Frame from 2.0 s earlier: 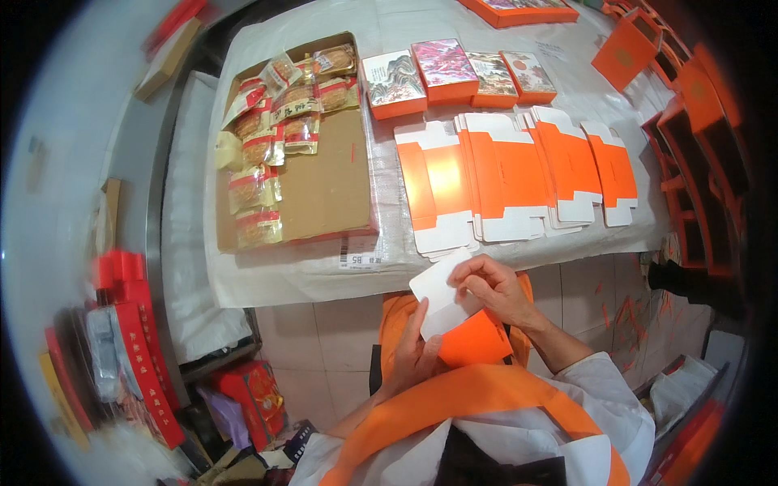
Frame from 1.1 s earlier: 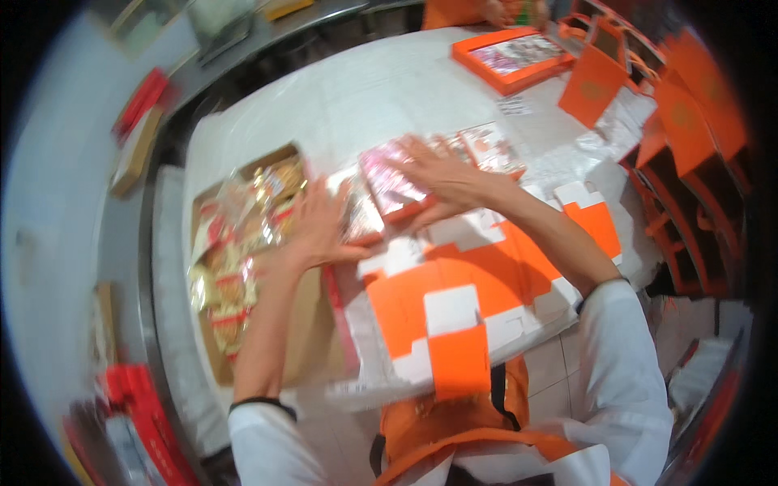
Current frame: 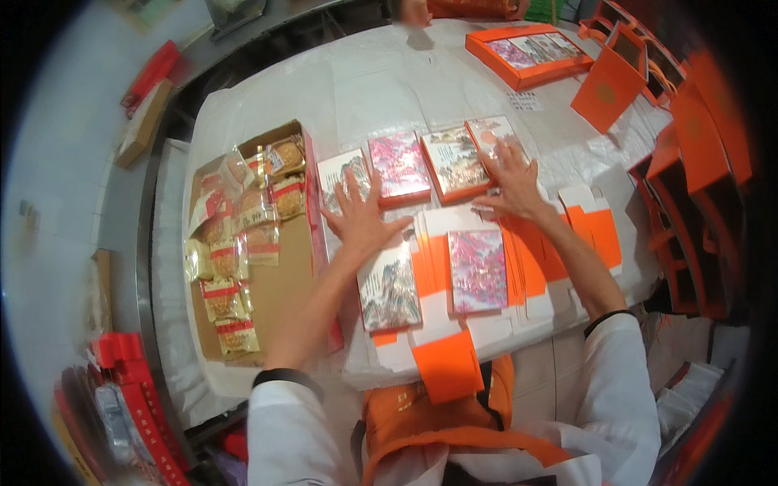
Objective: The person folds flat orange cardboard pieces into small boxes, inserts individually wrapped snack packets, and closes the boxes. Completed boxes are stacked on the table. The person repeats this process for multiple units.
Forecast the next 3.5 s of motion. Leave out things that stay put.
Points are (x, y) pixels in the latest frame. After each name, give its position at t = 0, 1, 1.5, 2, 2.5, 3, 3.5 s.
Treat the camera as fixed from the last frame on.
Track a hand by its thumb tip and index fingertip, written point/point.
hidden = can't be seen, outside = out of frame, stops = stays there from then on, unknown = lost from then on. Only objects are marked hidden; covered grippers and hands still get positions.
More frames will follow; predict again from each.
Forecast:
orange box with pink blossom picture: (447, 364) (447, 364) (447, 364) (447, 364) (447, 364) (430, 406) (394, 420)
orange box with pink blossom picture: (478, 271) (478, 271) (479, 268) (447, 212) (416, 171) stops
orange box with grey mountain picture: (389, 289) (389, 289) (389, 284) (387, 222) (365, 185) stops
orange box with grey mountain picture: (345, 180) (330, 108) (308, 84) stops
orange box with pink blossom picture: (399, 168) (375, 89) (345, 59) stops
orange box with brown landscape picture: (456, 162) (413, 80) (381, 53) stops
orange box with pale floral picture: (496, 143) (451, 73) (415, 44) stops
left hand: (407, 224)/(376, 172) (393, 112)/(386, 76) (389, 310)/(364, 291) (372, 247)/(355, 227) (366, 212)/(339, 203) (418, 389)/(422, 381) (388, 427)/(355, 384)
right hand: (477, 205)/(482, 152) (443, 104)/(445, 69) (497, 281)/(505, 255) (474, 231)/(478, 202) (453, 184)/(459, 165) (449, 407)/(447, 370) (408, 412)/(415, 374)

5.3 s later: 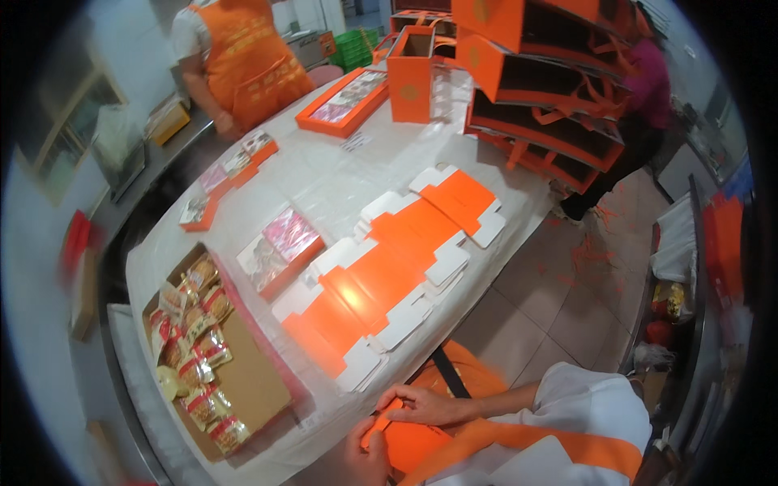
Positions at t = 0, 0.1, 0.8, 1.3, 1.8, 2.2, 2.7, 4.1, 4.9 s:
orange box with pink blossom picture: (407, 440) (412, 438) (409, 443) (423, 446) (395, 403) (345, 348) (314, 224) (284, 230) (284, 230)
left hand: (378, 430)/(371, 420) (374, 427)/(368, 415) (363, 422)/(355, 413) (402, 436)/(395, 428) (392, 405)/(388, 383) (336, 353)/(317, 345) (328, 319)/(317, 309) (360, 299)/(341, 294) (352, 296)/(336, 294)
right hand: (388, 415)/(380, 407) (391, 410)/(381, 404) (393, 404)/(385, 407) (428, 411)/(423, 416) (409, 341)/(397, 345) (379, 304)/(368, 296) (344, 218)/(343, 209) (392, 308)/(382, 284) (399, 293)/(383, 291)

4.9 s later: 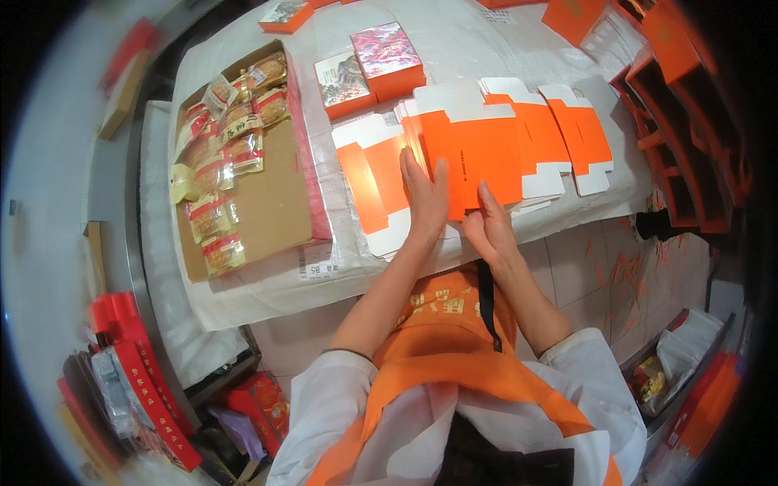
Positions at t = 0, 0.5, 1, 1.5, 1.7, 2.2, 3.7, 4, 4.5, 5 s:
orange box with pink blossom picture: (472, 156) (404, 244) (425, 329) (422, 329) (425, 328) (422, 327) (271, 306) (285, 292) (399, 316) (400, 342)
gold wrapped snack packet: hidden hidden hidden hidden hidden hidden (291, 242) (289, 246) (348, 288) (396, 319)
left hand: (434, 156)/(415, 145) (396, 248)/(374, 220) (408, 321)/(406, 292) (422, 329)/(406, 312) (418, 317)/(410, 301) (414, 315)/(416, 309) (259, 336)/(246, 321) (267, 323)/(255, 306) (395, 343)/(373, 305) (381, 329)/(375, 327)
right hand: (486, 182)/(468, 169) (454, 330)/(443, 331) (442, 301)/(427, 298) (441, 319)/(444, 302) (450, 300)/(447, 287) (450, 298)/(447, 304) (291, 229)/(300, 228) (326, 243)/(316, 224) (419, 283)/(407, 268) (421, 315)/(420, 316)

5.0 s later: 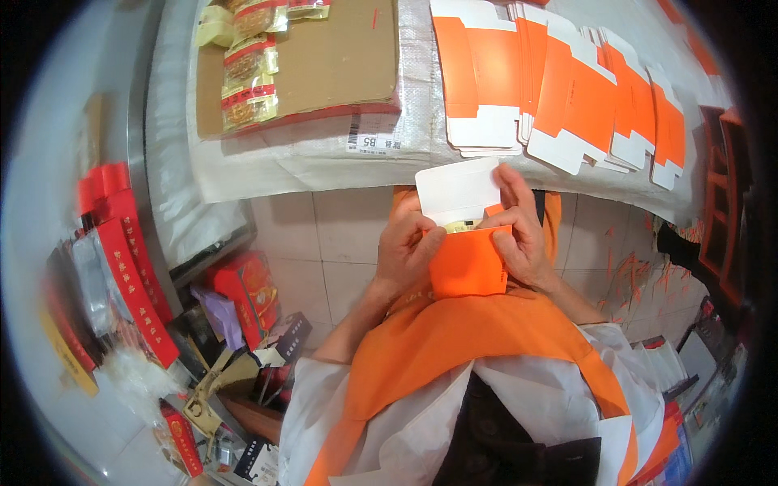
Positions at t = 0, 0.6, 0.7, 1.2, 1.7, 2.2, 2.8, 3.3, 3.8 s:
orange box with pink blossom picture: (468, 255) (471, 254) (471, 254) (466, 251) (467, 251) (469, 253) (473, 255) (487, 194) (518, 58)
left hand: (437, 233)/(430, 228) (449, 237)/(445, 217) (443, 229)/(445, 213) (437, 219)/(443, 202) (442, 221)/(448, 199) (447, 223)/(445, 204) (447, 233)/(452, 231) (473, 194)/(465, 163) (521, 87)/(464, 43)
right hand: (492, 229)/(490, 231) (497, 226)/(500, 208) (503, 217)/(500, 204) (493, 206)/(483, 200) (490, 204)/(477, 203) (489, 206)/(475, 209) (500, 227)/(481, 227) (515, 117)/(501, 116) (541, 96)/(555, 54)

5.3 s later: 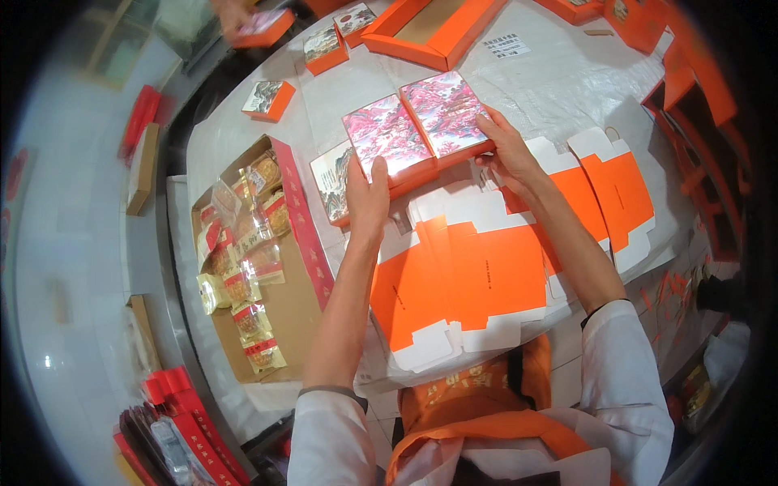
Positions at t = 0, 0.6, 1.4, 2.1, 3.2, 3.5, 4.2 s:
orange box with pink blossom picture: (447, 118) (467, 102) (371, 75) (440, 44) (335, 338) stops
orange carton with white flaps: hidden hidden hidden hidden (486, 292) (488, 274) (547, 233)
left hand: (378, 159)/(373, 151) (387, 163)/(352, 151) (397, 166)/(357, 148) (393, 167)/(360, 146) (302, 349)/(293, 339) (434, 332)/(419, 312) (526, 272)/(509, 239)
right hand: (479, 114)/(472, 109) (496, 100)/(490, 95) (385, 69)/(387, 69) (486, 46)/(469, 48) (400, 359)/(392, 329) (497, 284)/(510, 245) (534, 283)/(561, 240)

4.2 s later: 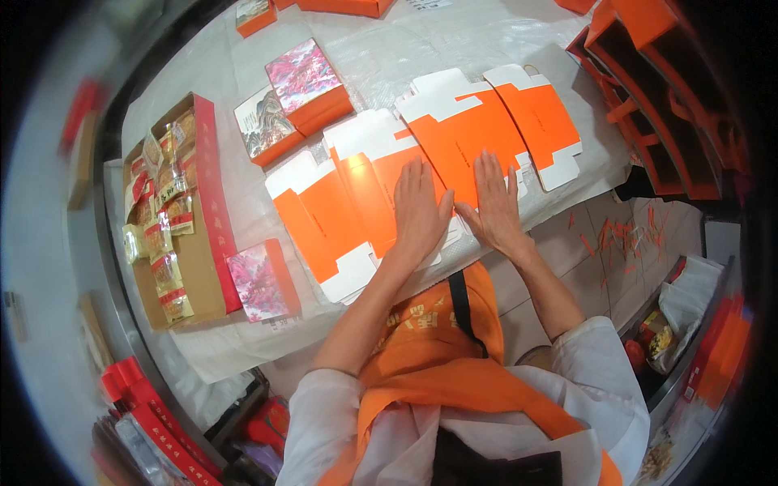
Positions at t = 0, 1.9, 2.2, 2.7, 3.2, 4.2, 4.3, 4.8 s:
orange carton with white flaps: (464, 152) (373, 357) (381, 360) (377, 359) (380, 359) (385, 355) (379, 358) (272, 356)
left hand: (448, 194)/(427, 163) (375, 361)/(332, 326) (369, 354)/(355, 331) (375, 351)/(356, 346) (371, 344)/(362, 331) (372, 347)/(367, 331) (373, 348)/(362, 333) (262, 360)/(249, 343)
right hand: (459, 207)/(482, 163) (395, 324)/(383, 310) (401, 333)/(399, 336) (395, 335)/(392, 322) (396, 328)/(388, 314) (409, 311)/(403, 318) (402, 319)/(401, 325) (200, 230)/(188, 216)

